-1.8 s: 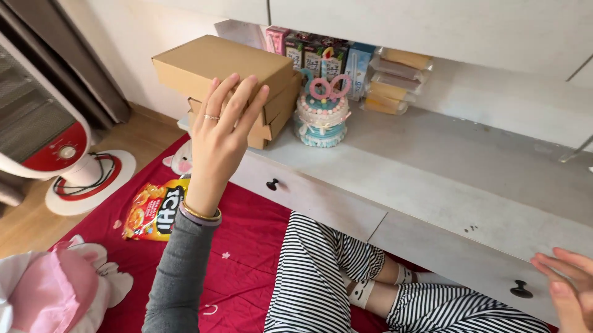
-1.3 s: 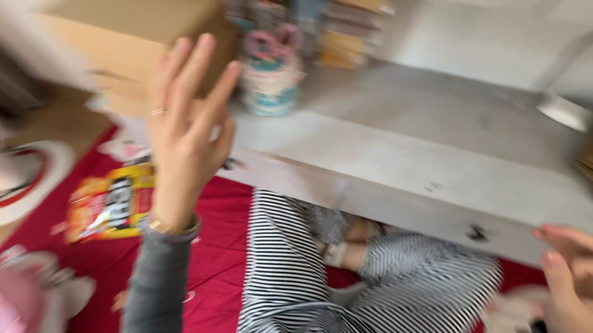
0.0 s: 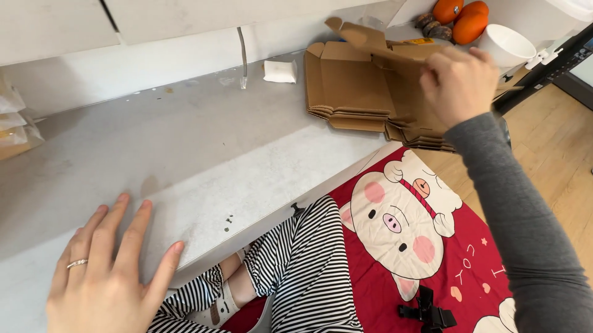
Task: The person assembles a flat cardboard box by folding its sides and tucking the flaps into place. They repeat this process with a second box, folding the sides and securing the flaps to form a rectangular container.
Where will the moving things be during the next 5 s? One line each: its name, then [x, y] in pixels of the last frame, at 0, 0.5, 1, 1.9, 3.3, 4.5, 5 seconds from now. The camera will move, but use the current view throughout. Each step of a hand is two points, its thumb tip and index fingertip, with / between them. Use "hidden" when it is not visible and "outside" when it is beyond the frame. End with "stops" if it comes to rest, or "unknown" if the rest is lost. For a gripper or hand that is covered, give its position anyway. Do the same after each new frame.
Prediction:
foldable brown cardboard box blank: [417, 63] [420, 76] [222, 185] [184, 168] [199, 177] [217, 176] [214, 174]
left hand: [173, 234]/[143, 206] [227, 269]/[193, 217] [223, 234]/[256, 229] [122, 163]/[22, 135] [236, 242]/[185, 187] [230, 160]/[211, 114] [179, 210]/[137, 170]
right hand: [431, 67]/[431, 75] [435, 79]/[442, 99] [249, 249]/[243, 256] [261, 263]/[249, 235] [285, 164]/[269, 123] [225, 158]/[201, 131] [276, 142]/[259, 120]

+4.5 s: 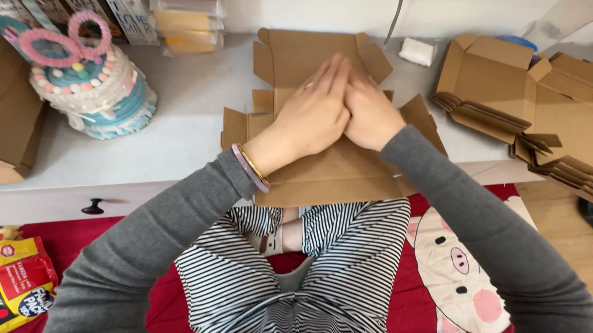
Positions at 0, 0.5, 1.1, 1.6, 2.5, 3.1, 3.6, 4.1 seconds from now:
foldable brown cardboard box blank: [326, 120] [322, 118] [327, 125] [322, 123] [400, 84] [329, 136] [320, 105] [322, 115]
left hand: [345, 109]/[347, 63] [288, 134]/[267, 93] [323, 73]/[313, 44] [295, 75]/[275, 52] [188, 98]/[170, 9] [222, 149]/[218, 128] [236, 94]/[221, 77] [238, 126]/[208, 84]
right hand: [340, 108]/[330, 76] [388, 113]/[379, 89] [330, 61]/[324, 40] [373, 97]/[361, 75] [524, 172]/[571, 137] [443, 158]/[434, 137] [412, 117]/[422, 97] [419, 136]/[414, 112]

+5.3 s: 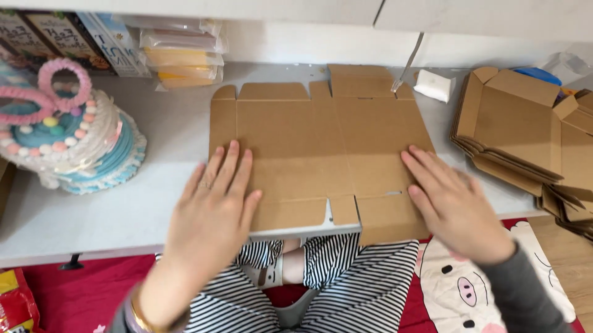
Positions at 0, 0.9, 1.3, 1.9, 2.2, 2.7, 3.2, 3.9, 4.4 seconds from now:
foldable brown cardboard box blank: [329, 153] [327, 149] [323, 158] [322, 154] [320, 158] [315, 156] [321, 157] [332, 156] [338, 156]
left hand: [261, 192]/[250, 152] [274, 140]/[248, 101] [297, 201]/[280, 155] [344, 259]/[334, 214] [345, 259]/[333, 213] [343, 260]/[331, 214] [348, 252]/[315, 197] [337, 146]/[306, 104] [265, 232]/[231, 175]
right hand: [411, 184]/[403, 153] [388, 111]/[381, 88] [438, 172]/[422, 167] [406, 133]/[396, 121] [383, 156]/[376, 130] [343, 135]/[335, 127] [374, 181]/[370, 154] [379, 185]/[375, 158] [384, 186]/[377, 161]

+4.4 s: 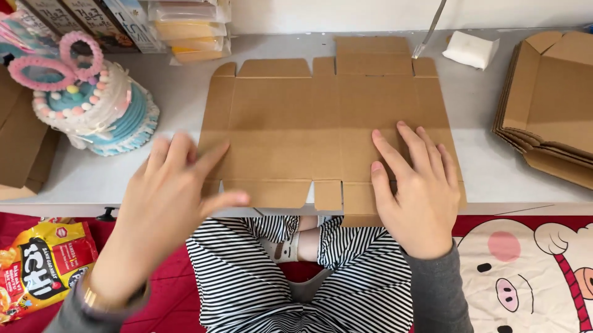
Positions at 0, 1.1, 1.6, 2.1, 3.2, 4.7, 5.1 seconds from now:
foldable brown cardboard box blank: [329, 130] [318, 154] [280, 204] [375, 220] [336, 117] [317, 132] [316, 126]
left hand: [249, 202]/[222, 146] [199, 214]/[212, 172] [4, 125]/outside unknown
right hand: [381, 163]/[376, 136] [395, 220]/[392, 195] [484, 262]/[533, 258] outside/[538, 278] [458, 160]/[459, 140] [294, 137]/[287, 122] [427, 124]/[396, 118]

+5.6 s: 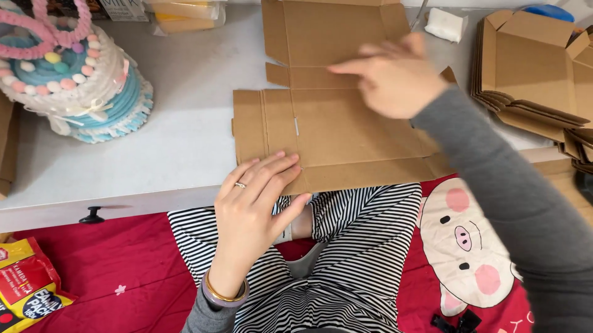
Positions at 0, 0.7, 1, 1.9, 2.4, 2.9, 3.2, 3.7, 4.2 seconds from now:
foldable brown cardboard box blank: [345, 93] [344, 93] [345, 92] [347, 98] [343, 90] [351, 93] [357, 98] stops
left hand: [308, 188]/[298, 171] [311, 190]/[300, 173] [310, 186]/[299, 173] [314, 103]/[283, 83] [318, 52]/[279, 76] [327, 59]/[292, 25] [323, 198]/[297, 166] [332, 154]/[300, 140] [316, 144]/[280, 135]
right hand: [368, 80]/[330, 69] [325, 26]/[298, 13] [389, 30]/[362, 11] [416, 80]/[394, 62] [415, 55]/[383, 34] [433, 52]/[409, 33] [449, 168]/[433, 159] [424, 120]/[410, 112] [441, 117]/[425, 104]

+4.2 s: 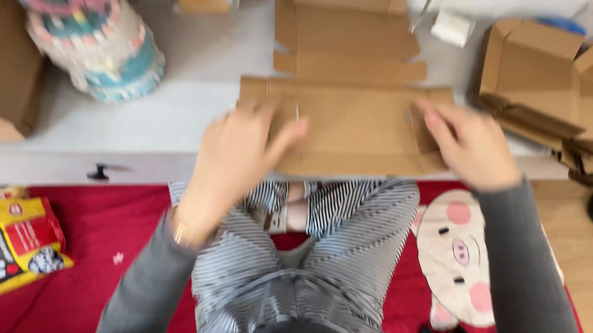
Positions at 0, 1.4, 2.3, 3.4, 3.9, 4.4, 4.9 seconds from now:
foldable brown cardboard box blank: [347, 88] [352, 87] [349, 82] [357, 68] [352, 84] [353, 94] [351, 91]
left hand: [305, 125]/[275, 116] [304, 147]/[273, 123] [309, 137]/[243, 59] [304, 120]/[286, 22] [313, 170]/[317, 54] [333, 171]/[323, 75] [319, 111]/[300, 77]
right hand: [431, 116]/[419, 104] [427, 151]/[444, 114] [427, 136]/[498, 83] [436, 126]/[454, 29] [400, 179]/[401, 73] [396, 132]/[378, 77] [400, 101]/[422, 68]

